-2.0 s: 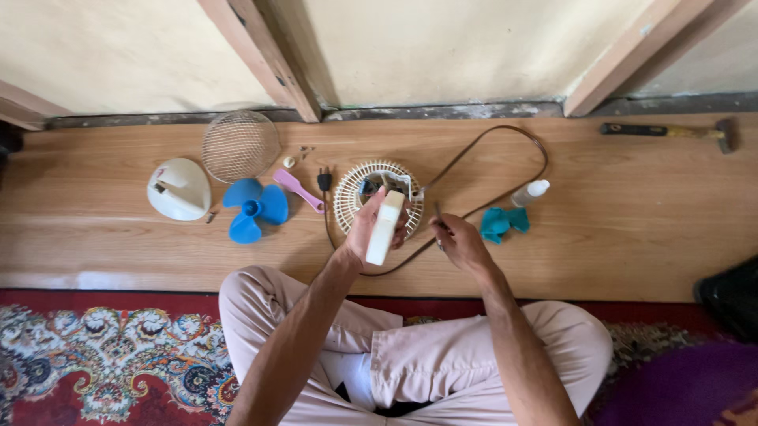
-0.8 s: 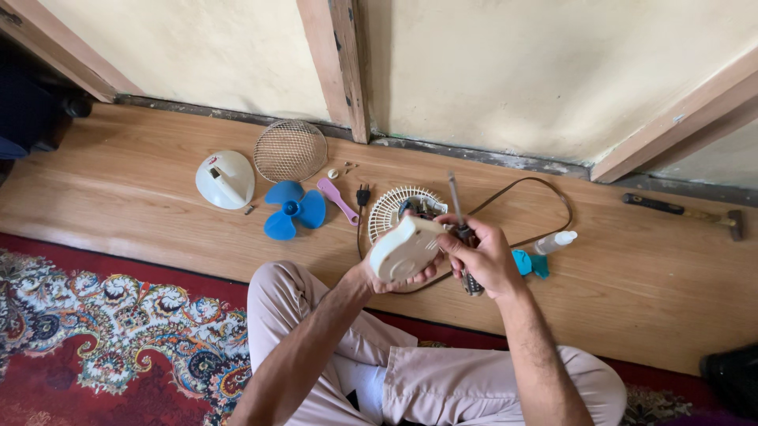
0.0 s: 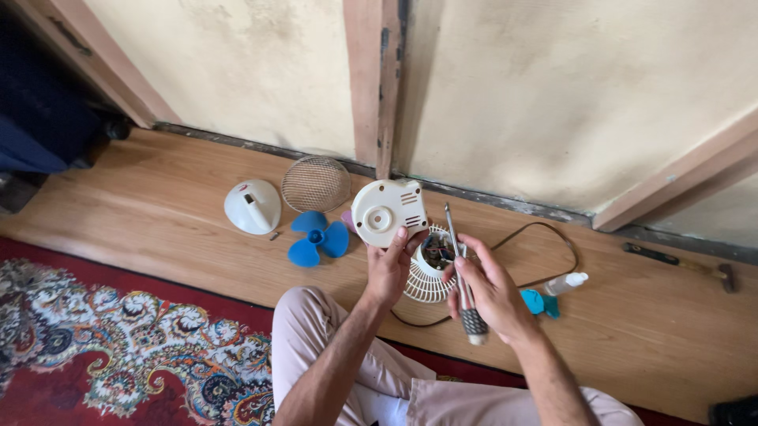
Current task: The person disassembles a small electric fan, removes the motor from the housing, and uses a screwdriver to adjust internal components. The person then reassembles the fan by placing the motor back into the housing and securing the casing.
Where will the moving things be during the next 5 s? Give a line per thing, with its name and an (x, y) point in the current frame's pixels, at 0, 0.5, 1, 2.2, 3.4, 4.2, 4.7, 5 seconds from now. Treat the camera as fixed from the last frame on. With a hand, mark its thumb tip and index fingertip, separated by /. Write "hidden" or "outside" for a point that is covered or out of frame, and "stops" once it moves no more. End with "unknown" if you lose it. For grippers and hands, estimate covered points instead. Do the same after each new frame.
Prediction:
white plastic motor cover: (388, 213) (375, 206) (379, 207) (404, 223) (422, 239) (422, 240) (424, 236) (420, 234)
screwdriver: (464, 278) (451, 286) (441, 269) (449, 296) (461, 312) (491, 311) stops
left hand: (402, 229)/(405, 212) (388, 229)/(391, 215) (387, 228)/(385, 214) (404, 240)/(396, 233) (419, 254)/(410, 249) (419, 257)/(418, 240) (426, 255)/(425, 242) (427, 252)/(421, 237)
right hand: (460, 260)/(450, 238) (441, 264)/(426, 242) (423, 266)/(422, 244) (425, 253)/(413, 261) (429, 261)/(426, 260) (435, 257)/(433, 252) (445, 261)/(444, 252) (448, 259)/(448, 253)

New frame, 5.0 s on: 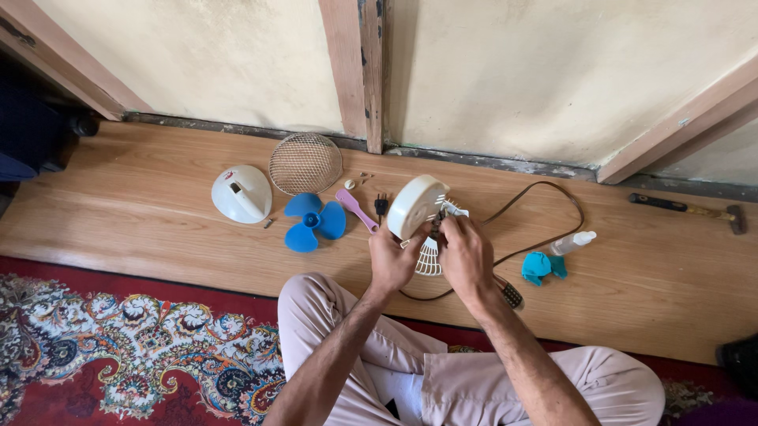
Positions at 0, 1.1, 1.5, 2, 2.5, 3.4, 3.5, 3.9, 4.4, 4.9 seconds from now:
white plastic motor cover: (416, 207) (422, 221) (435, 230) (446, 245) (457, 259) (426, 230) (420, 234) (418, 231) (417, 228) (422, 260)
screwdriver: (495, 282) (476, 262) (482, 265) (490, 260) (501, 260) (452, 242) (447, 244) (452, 252) (448, 240) (450, 247)
left hand: (425, 225)/(417, 210) (426, 240)/(427, 225) (436, 250)/(435, 233) (423, 264)/(437, 251) (430, 267)/(451, 261) (414, 253)/(411, 218) (407, 254)/(410, 218) (393, 258)/(404, 222) (411, 247)/(409, 212) (416, 248)/(417, 226)
right hand: (446, 230)/(446, 224) (479, 246)/(482, 245) (479, 252)/(484, 248) (487, 253)/(487, 247) (477, 246)/(477, 251) (426, 248)/(429, 248) (419, 245)/(426, 245) (426, 248)/(422, 256) (424, 239)/(430, 231) (429, 243)/(434, 229)

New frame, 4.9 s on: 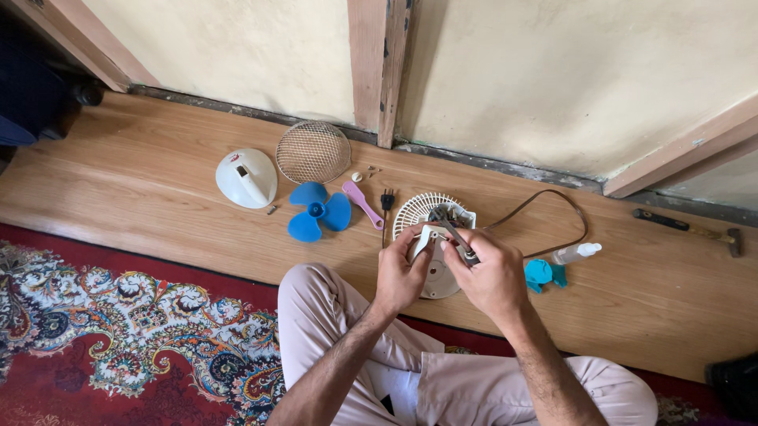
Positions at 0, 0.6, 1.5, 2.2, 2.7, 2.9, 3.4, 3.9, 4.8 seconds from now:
white plastic motor cover: (435, 260) (431, 259) (435, 253) (431, 258) (425, 256) (417, 256) (400, 251) (397, 245) (402, 228)
screwdriver: (467, 250) (457, 249) (461, 238) (452, 235) (461, 237) (471, 251) (462, 254) (456, 250) (469, 271)
left hand: (428, 248)/(431, 226) (424, 255)/(423, 224) (420, 253)/(423, 217) (418, 253)/(420, 221) (420, 242)/(415, 224) (410, 238)/(410, 217) (401, 238)/(406, 222) (400, 236)/(405, 223) (399, 227)/(408, 209)
right hand: (445, 244)/(451, 231) (440, 244)/(448, 241) (439, 240)/(442, 233) (429, 237)/(440, 232) (435, 244)/(442, 242) (454, 258)/(454, 230) (469, 273)/(462, 245) (470, 269)/(461, 247) (469, 263)/(456, 265)

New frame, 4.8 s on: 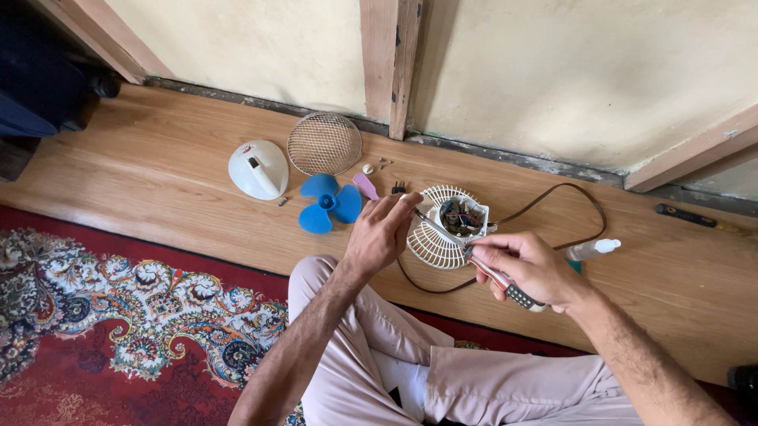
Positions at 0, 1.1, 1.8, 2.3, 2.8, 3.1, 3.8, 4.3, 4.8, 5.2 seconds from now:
screwdriver: (480, 260) (469, 249) (467, 244) (468, 249) (471, 251) (468, 238) (466, 244) (465, 251) (463, 244) (461, 244)
right hand: (479, 252)/(466, 255) (474, 266)/(481, 249) (473, 254)/(475, 248) (479, 266)/(483, 249) (468, 269)/(476, 243) (479, 256)/(487, 237) (474, 262)/(483, 244) (464, 272)/(472, 240) (475, 255)/(487, 255) (469, 262)/(476, 245)

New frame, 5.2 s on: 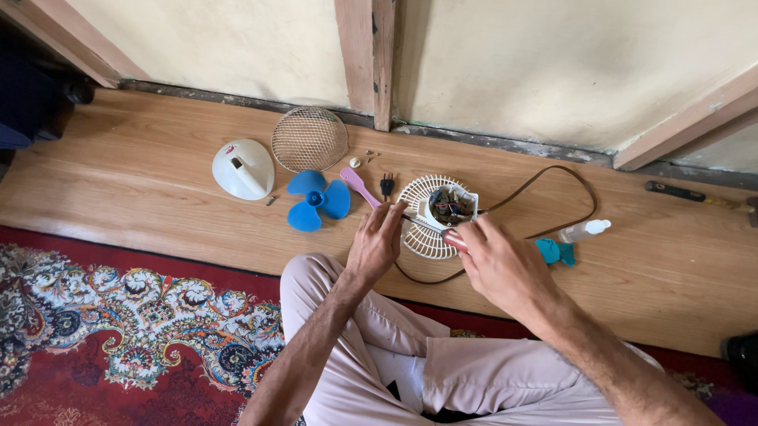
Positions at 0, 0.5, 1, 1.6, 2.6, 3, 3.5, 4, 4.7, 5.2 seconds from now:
white plastic motor cover: hidden hidden hidden (370, 237) (375, 240) (382, 242) (391, 242) (390, 242) (398, 246) (400, 248)
screwdriver: (451, 238) (454, 244) (452, 240) (480, 236) (467, 254) (462, 259) (465, 248) (464, 252) (468, 254) (471, 256)
left hand: (399, 223)/(404, 202) (403, 225)/(405, 205) (405, 220)/(407, 202) (371, 208)/(398, 201) (386, 207)/(402, 207) (392, 210)/(410, 211) (395, 211)/(414, 212) (394, 214)/(415, 215) (404, 217)/(423, 220) (407, 221)/(424, 222)
right hand: (461, 255)/(466, 238) (445, 261)/(457, 233) (455, 247)/(461, 235) (493, 252)/(479, 228) (468, 266)/(473, 258) (459, 273)/(473, 255) (474, 252)/(484, 251) (471, 261)/(481, 256) (490, 258)/(483, 243) (487, 263)/(482, 251)

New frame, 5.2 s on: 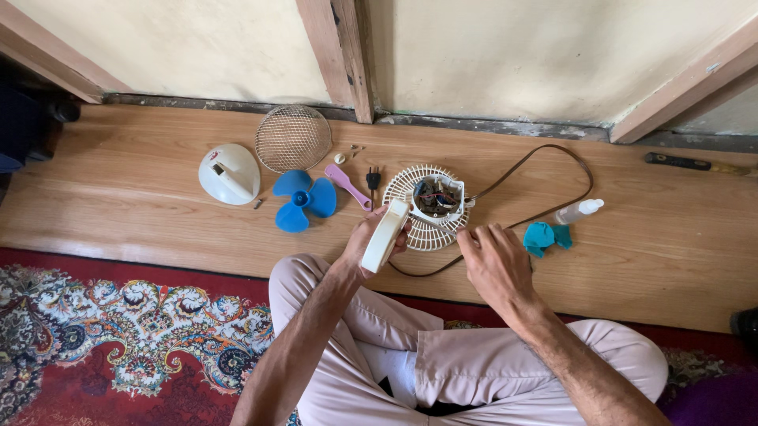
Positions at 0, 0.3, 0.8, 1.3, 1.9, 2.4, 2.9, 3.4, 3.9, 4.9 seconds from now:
white plastic motor cover: (385, 235) (389, 239) (393, 239) (398, 246) (397, 248) (400, 248) (412, 249) (440, 232) (462, 227) (433, 197)
screwdriver: (456, 239) (457, 241) (469, 247) (446, 243) (484, 265) (481, 258) (463, 226) (494, 272) (522, 266) (502, 220)
left hand: (390, 208)/(407, 208) (394, 214)/(411, 211) (396, 214)/(413, 212) (400, 216)/(414, 218) (402, 219)/(415, 222) (408, 219)/(420, 222) (403, 213)/(418, 214) (416, 198)/(433, 196) (425, 185)/(457, 182) (387, 181)/(410, 166)
right hand: (473, 244)/(467, 233) (473, 243)/(470, 231) (459, 244)/(462, 238) (444, 247)/(450, 251) (440, 247)/(446, 234) (443, 244)/(449, 236) (461, 231)/(455, 217) (453, 232)/(468, 252) (479, 216)/(482, 232) (442, 205)/(450, 201)

